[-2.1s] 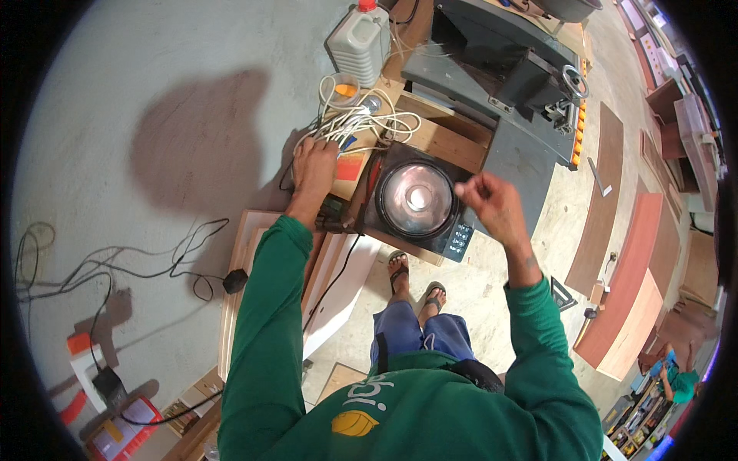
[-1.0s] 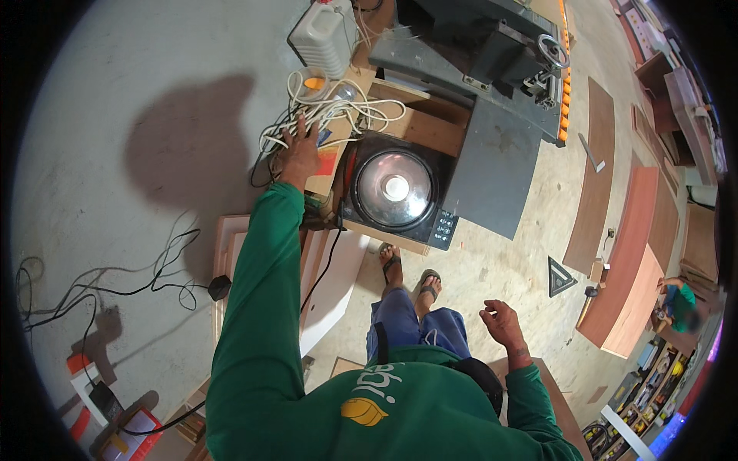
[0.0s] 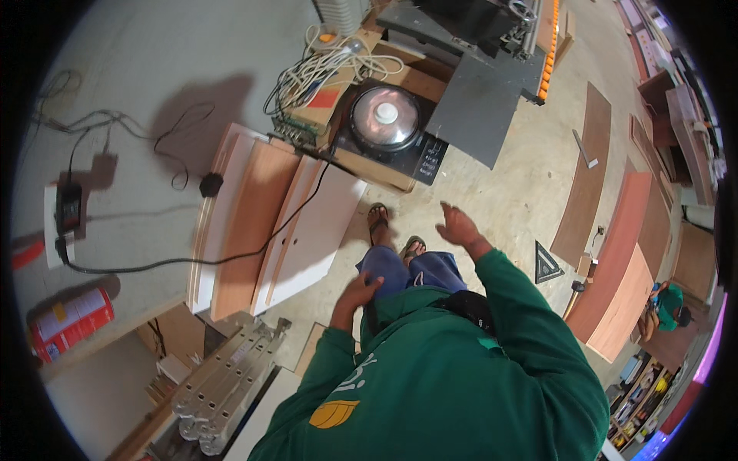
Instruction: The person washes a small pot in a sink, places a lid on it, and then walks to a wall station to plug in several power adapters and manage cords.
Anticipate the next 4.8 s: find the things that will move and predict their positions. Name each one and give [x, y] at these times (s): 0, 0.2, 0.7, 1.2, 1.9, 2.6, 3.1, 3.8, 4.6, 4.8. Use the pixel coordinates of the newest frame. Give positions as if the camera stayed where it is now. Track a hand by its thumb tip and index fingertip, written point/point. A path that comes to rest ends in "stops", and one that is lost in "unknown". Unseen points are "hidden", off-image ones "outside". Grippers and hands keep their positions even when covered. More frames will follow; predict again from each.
black power cord: [263, 249] [263, 249] [263, 249] [263, 249] [267, 267] [260, 243] stops
left hand: [380, 281]/[369, 269] [371, 324]/[372, 326] [395, 344]/[389, 331] [348, 279]/[352, 277] [344, 296]/[349, 298] [346, 301]/[349, 303] [365, 302]/[383, 309] [382, 330]/[382, 330] stops
right hand: [439, 228]/[444, 203] [438, 201]/[446, 182] [452, 191]/[461, 166] [367, 190]/[371, 184] [318, 182]/[324, 185] [312, 179]/[318, 186] [438, 166]/[447, 152] [457, 137]/[463, 112] [463, 136]/[459, 113] [466, 137]/[461, 113]

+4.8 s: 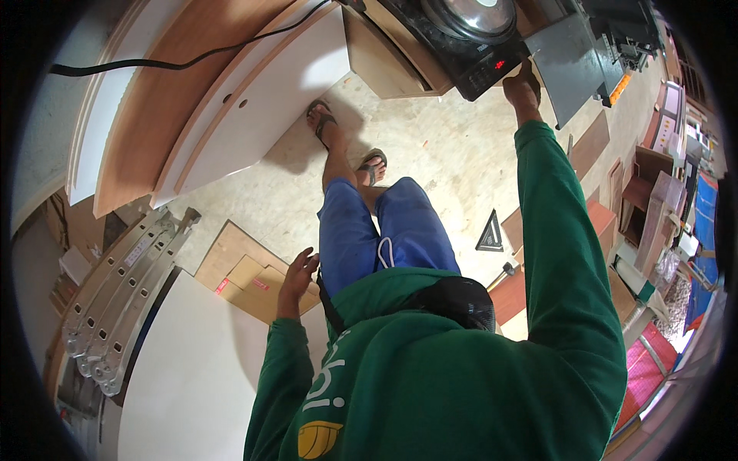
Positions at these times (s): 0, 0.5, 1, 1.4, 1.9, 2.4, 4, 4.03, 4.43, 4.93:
left hand: [316, 256]/[312, 250] [321, 267]/[319, 258] [312, 251]/[319, 252] [286, 237]/[286, 227] [350, 209]/[340, 193] [401, 7]/[397, 4] [337, 169]/[324, 159] [345, 169]/[333, 157] [435, 191]/[423, 186] [471, 221]/[465, 217]
right hand: [515, 75]/[525, 50] [504, 79]/[517, 49] [488, 89]/[509, 82] [437, 283]/[434, 292] [377, 315]/[373, 310] [368, 338]/[363, 335] [372, 303]/[364, 302] [372, 302]/[364, 302] [382, 310]/[376, 311] [375, 322]/[370, 319]

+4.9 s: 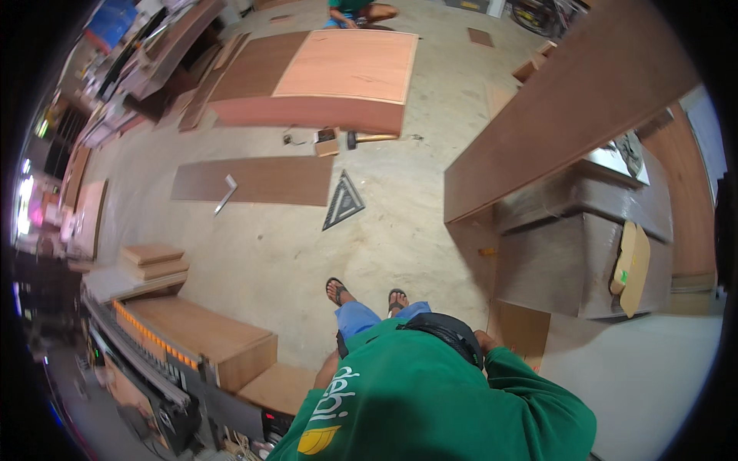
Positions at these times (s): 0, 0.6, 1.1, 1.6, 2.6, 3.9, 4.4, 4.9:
left hand: [340, 357]/[342, 359] [292, 275]/[292, 282] [345, 189]/[341, 200] [389, 95]/[390, 99] [459, 10]/[456, 12] [534, 14]/[531, 13] [593, 34]/[592, 35] [600, 40]/[598, 40]
right hand: [464, 346]/[466, 345] [430, 310]/[433, 313] [444, 250]/[444, 256] [478, 152]/[476, 160] [518, 42]/[514, 45] [591, 49]/[588, 50] [604, 61]/[602, 62] [637, 72]/[638, 74]

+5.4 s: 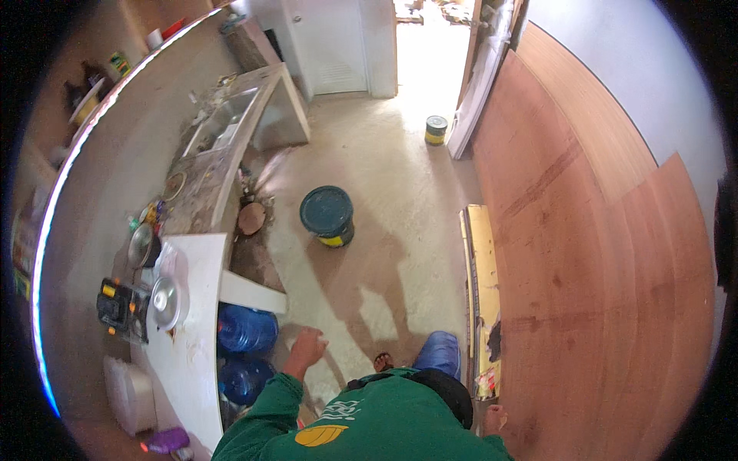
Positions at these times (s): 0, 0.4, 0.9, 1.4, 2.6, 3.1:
left hand: [325, 345]/[320, 335] [344, 264]/[336, 258] [324, 211]/[321, 217] [233, 107]/[240, 107] [201, 136]/[209, 133] [204, 148]/[209, 141]
right hand: [491, 406]/[491, 407] [516, 253]/[520, 257] [388, 93]/[391, 90] [291, 78]/[292, 77] [207, 125]/[208, 127] [205, 148]/[205, 152]

